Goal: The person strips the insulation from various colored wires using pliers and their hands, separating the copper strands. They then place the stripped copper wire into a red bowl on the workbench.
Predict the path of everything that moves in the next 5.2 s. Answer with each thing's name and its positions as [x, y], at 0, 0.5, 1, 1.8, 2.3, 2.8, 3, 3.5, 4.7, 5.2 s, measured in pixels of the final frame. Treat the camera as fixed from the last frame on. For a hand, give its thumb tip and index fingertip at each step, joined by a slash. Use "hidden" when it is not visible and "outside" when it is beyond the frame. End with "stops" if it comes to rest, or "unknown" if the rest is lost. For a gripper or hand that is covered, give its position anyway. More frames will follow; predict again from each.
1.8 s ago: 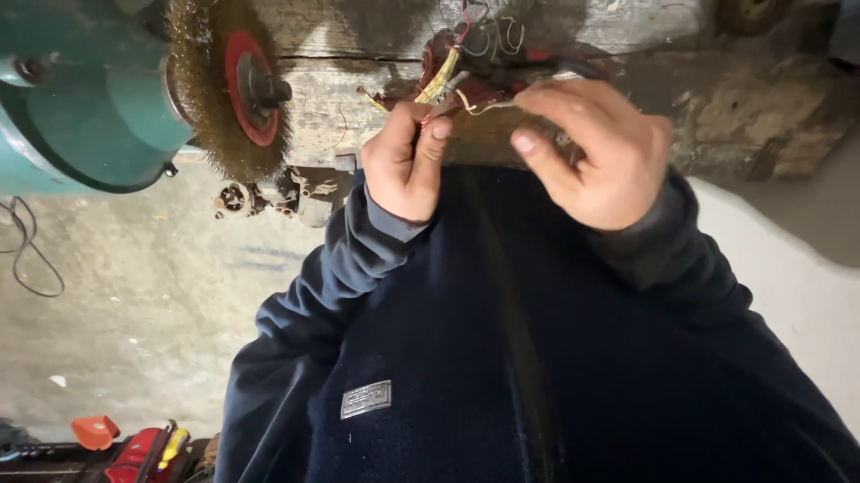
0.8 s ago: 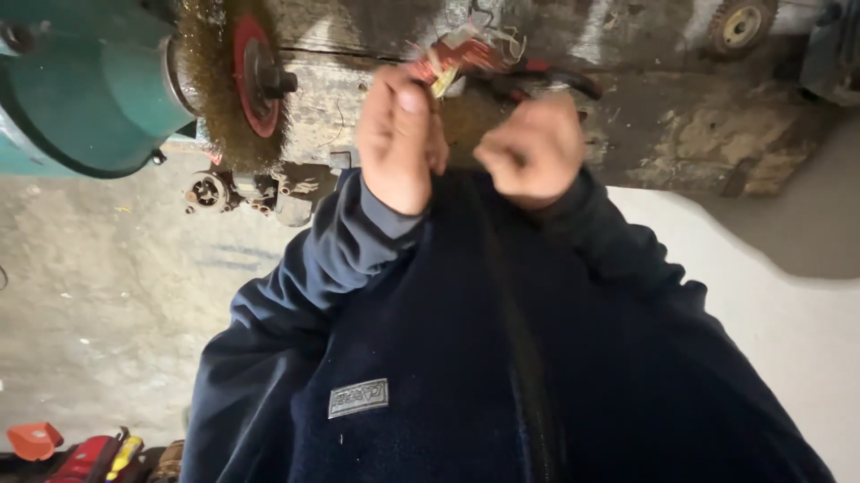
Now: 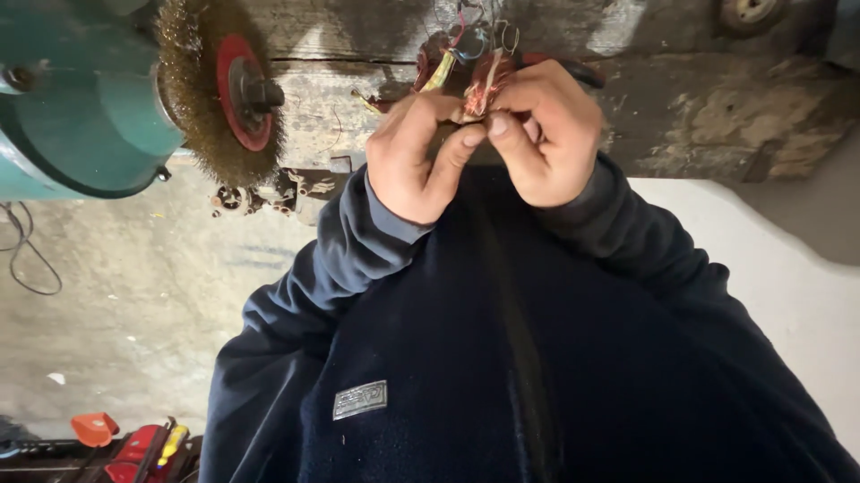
small copper wire bundle: [486, 86] [512, 84] [531, 93] [517, 104] [508, 127] [503, 132] [504, 132] [466, 148] [350, 131] [314, 94]
white binding string: [492, 75] [473, 98] [477, 104] [481, 111] [479, 119] [484, 115] [482, 97] hidden hidden hidden
left hand: [477, 127]/[458, 107] [455, 110]/[456, 122] [463, 114]/[464, 126] [463, 122]/[469, 130] [483, 150]/[492, 152] [490, 167]/[487, 165] [487, 165]/[489, 170] [454, 182]/[461, 172] [354, 150]/[351, 131] [344, 128]/[323, 90]
right hand: [490, 114]/[495, 101] [489, 80]/[505, 73] [490, 114]/[499, 104] [488, 125]/[498, 107] [500, 132]/[502, 123] [499, 130]/[512, 121] [515, 107]/[521, 98] [721, 34]/[703, 9] unknown

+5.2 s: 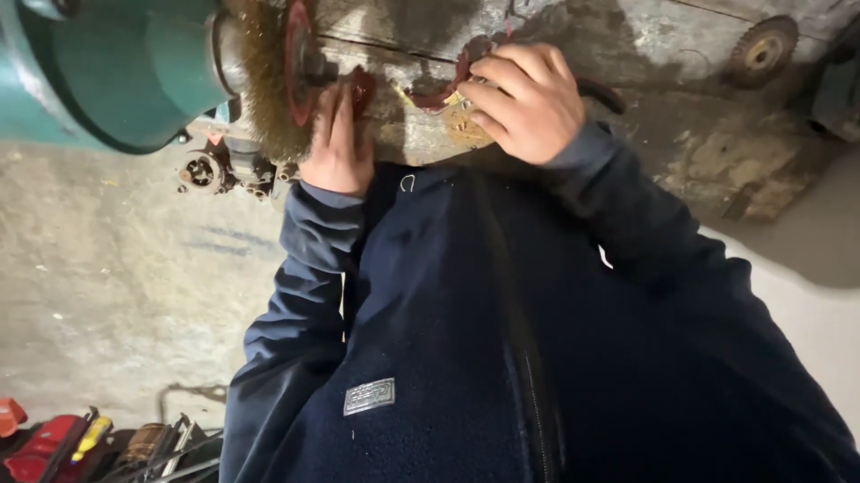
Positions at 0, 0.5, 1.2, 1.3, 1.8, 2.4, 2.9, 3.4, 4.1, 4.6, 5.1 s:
curved copper winding bundle: [450, 89] [438, 101] [492, 273] [493, 277] [521, 263] [505, 266] [508, 278] [511, 263] [487, 206] [500, 250] [500, 258]
yellow-sleeved multicolored leads: [465, 87] [462, 95] [534, 255] [536, 264] [573, 238] [533, 242] [551, 279] [541, 268] [526, 208] [530, 238] [550, 246]
yellow-sleeved blue lead: hidden hidden [517, 258] [518, 263] [555, 240] [521, 244] [540, 274] [530, 262] [505, 199] [505, 236] [527, 246]
thin tan string: hidden hidden [483, 295] [485, 301] [524, 285] [493, 295] [509, 311] [505, 295] hidden hidden [511, 270]
left hand: [361, 128]/[346, 88] [417, 124]/[420, 79] [476, 269]/[465, 261] [478, 269]/[461, 262] [448, 247]/[448, 231] [460, 301]/[425, 274] [457, 319]/[423, 306] [428, 344]/[389, 334] [451, 249]/[461, 217] [493, 269]/[473, 241] [488, 275]/[467, 253]
right hand: [479, 112]/[476, 89] [481, 82]/[477, 72] [541, 271]/[525, 235] [546, 275]/[531, 241] [585, 249]/[561, 213] [530, 288]/[519, 231] [546, 280]/[558, 245] [556, 250]/[569, 242] [504, 248]/[524, 187] [544, 275]/[536, 222] [569, 264]/[584, 240]

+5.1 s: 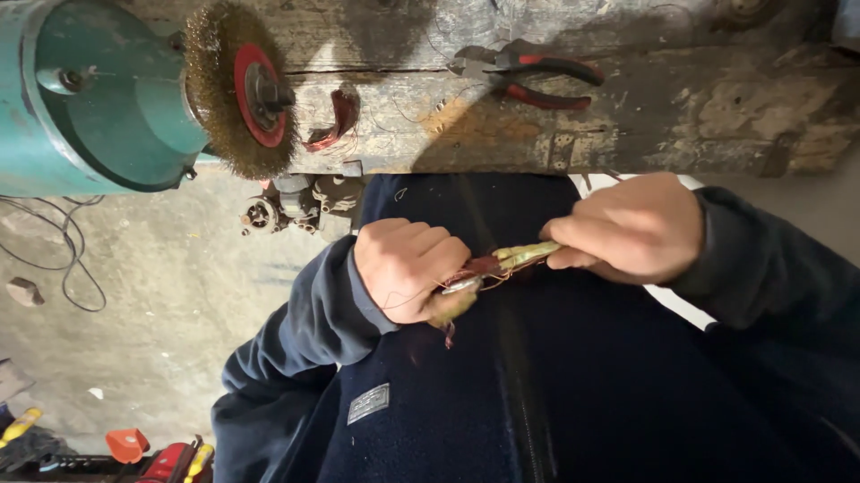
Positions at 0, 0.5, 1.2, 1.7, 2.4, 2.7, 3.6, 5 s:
curved copper winding bundle: [477, 268] [504, 251] [471, 278] [496, 285] [414, 227] [425, 232] [456, 240] [474, 220]
yellow-sleeved multicolored leads: [531, 252] [530, 236] [513, 269] [549, 280] [606, 91] outside [608, 6] [608, 6]
yellow-sleeved blue lead: [507, 255] [498, 236] [486, 267] [519, 277] [410, 211] [422, 218] [466, 231] [497, 226]
thin tan string: [494, 279] hidden hidden [507, 323] [367, 225] [376, 226] [472, 243] hidden
left hand: [472, 286]/[448, 267] [465, 266]/[462, 244] [495, 304]/[460, 264] [475, 281]/[459, 275] [387, 247]/[366, 242] [402, 245]/[388, 241] [443, 251]/[449, 224] [459, 241]/[471, 206]
right hand: [552, 267]/[564, 243] [563, 259]/[545, 230] [528, 284]/[547, 260] [567, 277]/[617, 260] [631, 108]/[653, 103] [594, 10]/outside [492, 222]/[484, 216] [578, 239]/[548, 224]

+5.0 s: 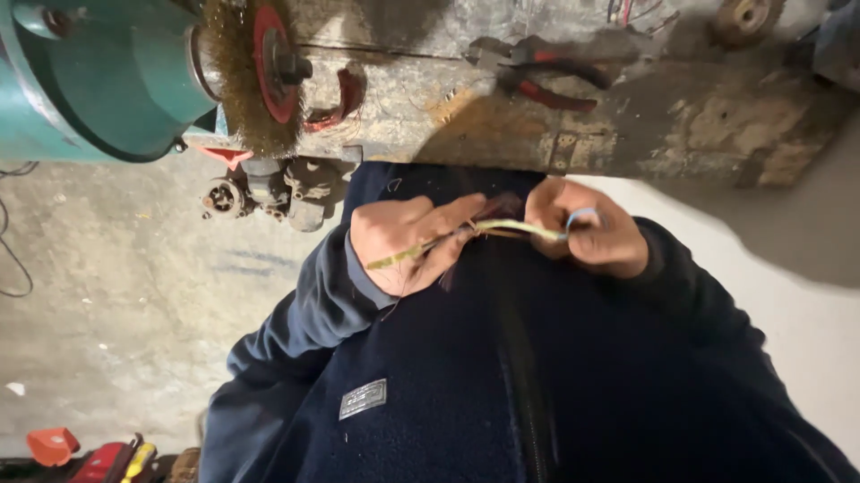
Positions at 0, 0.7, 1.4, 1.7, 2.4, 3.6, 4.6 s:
curved copper winding bundle: [484, 217] [507, 244] [483, 220] [485, 211] [468, 225] [462, 228] [450, 226]
yellow-sleeved blue lead: [504, 225] [537, 261] [497, 227] [498, 210] [499, 203] [484, 216] [490, 213]
thin tan string: hidden hidden [490, 236] [487, 224] [497, 197] [496, 236] hidden
left hand: [465, 238]/[483, 202] [472, 267]/[504, 232] [453, 241]/[468, 210] [459, 233]/[472, 199] [465, 232]/[484, 200] [481, 251]/[485, 202] [479, 230]/[474, 218]
right hand: [584, 243]/[553, 226] [768, 266]/[645, 280] [589, 224]/[596, 197] [540, 210]/[553, 193] [555, 201]/[536, 192] [501, 230]/[509, 205] [488, 239]/[477, 196]

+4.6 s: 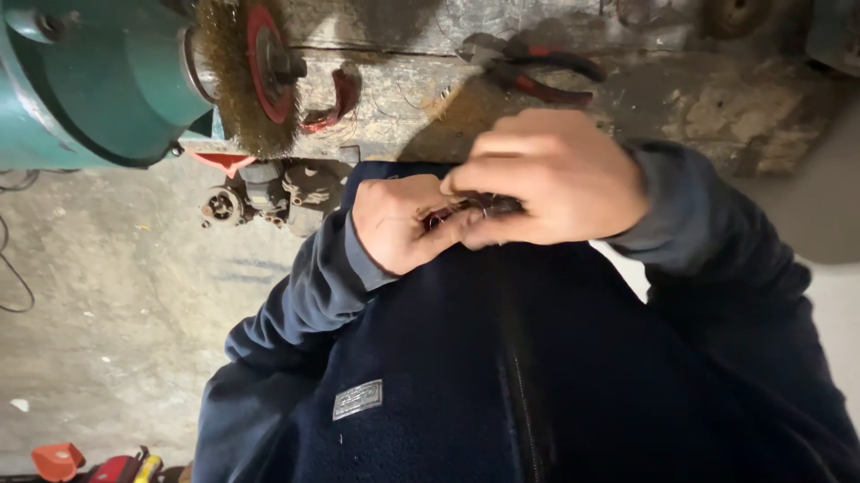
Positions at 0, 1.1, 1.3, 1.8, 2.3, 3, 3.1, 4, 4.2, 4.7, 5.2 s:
small copper wire bundle: [340, 102] [340, 102] [340, 102] [340, 102] [340, 102] hidden hidden [301, 182] [252, 218] [167, 217] [155, 157]
curved copper winding bundle: [441, 217] [444, 147] [432, 133] [410, 101] [410, 117] [399, 104] [392, 108] [315, 185] [274, 211] [185, 207] [174, 147]
yellow-sleeved blue lead: [481, 204] outside outside stops
thin tan string: hidden [443, 174] [444, 163] [502, 192] hidden hidden hidden hidden hidden hidden hidden
left hand: [469, 222]/[464, 209] [430, 159]/[433, 142] [428, 145]/[431, 128] [381, 112]/[393, 105] [382, 134]/[393, 121] [393, 130]/[383, 102] [390, 127]/[377, 96] [324, 187]/[294, 169] [282, 219]/[249, 206] [195, 210]/[179, 206] [185, 153]/[170, 149]
right hand: [479, 230]/[469, 186] outside [535, 69]/[537, 45] [579, 202]/[575, 201] outside [484, 178]/[487, 165] [486, 181]/[489, 170] [458, 157]/[456, 128] [436, 198]/[431, 192] [424, 226]/[418, 214] [389, 251]/[394, 237]

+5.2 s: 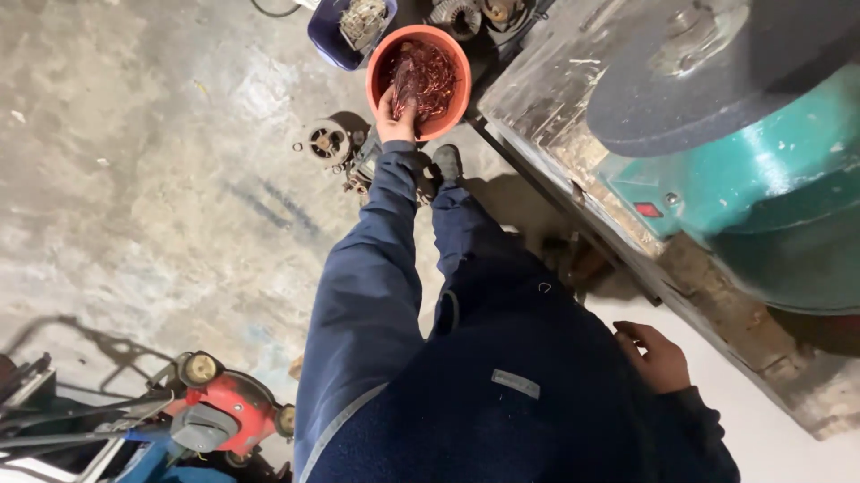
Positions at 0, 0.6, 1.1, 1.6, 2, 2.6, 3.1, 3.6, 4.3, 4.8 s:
red and black pliers: [828, 305] [828, 305] [828, 305] [817, 275] [851, 318] outside stops
left hand: [414, 100]/[397, 83] [455, 164]/[452, 147] [477, 224]/[471, 207] [749, 243]/[786, 220] [711, 249]/[738, 236] [721, 231]/[736, 226] [811, 240]/[838, 236] [695, 236]/[718, 225] [707, 245]/[703, 232] [731, 232]/[740, 219]
right hand: [622, 337]/[620, 324] [605, 339]/[603, 327] [715, 290]/[720, 283] [774, 276]/[818, 262] [779, 313]/[817, 308] [758, 273]/[802, 257] [746, 261]/[759, 247] [756, 257]/[763, 243] [750, 257]/[764, 252] [825, 263]/[834, 266]

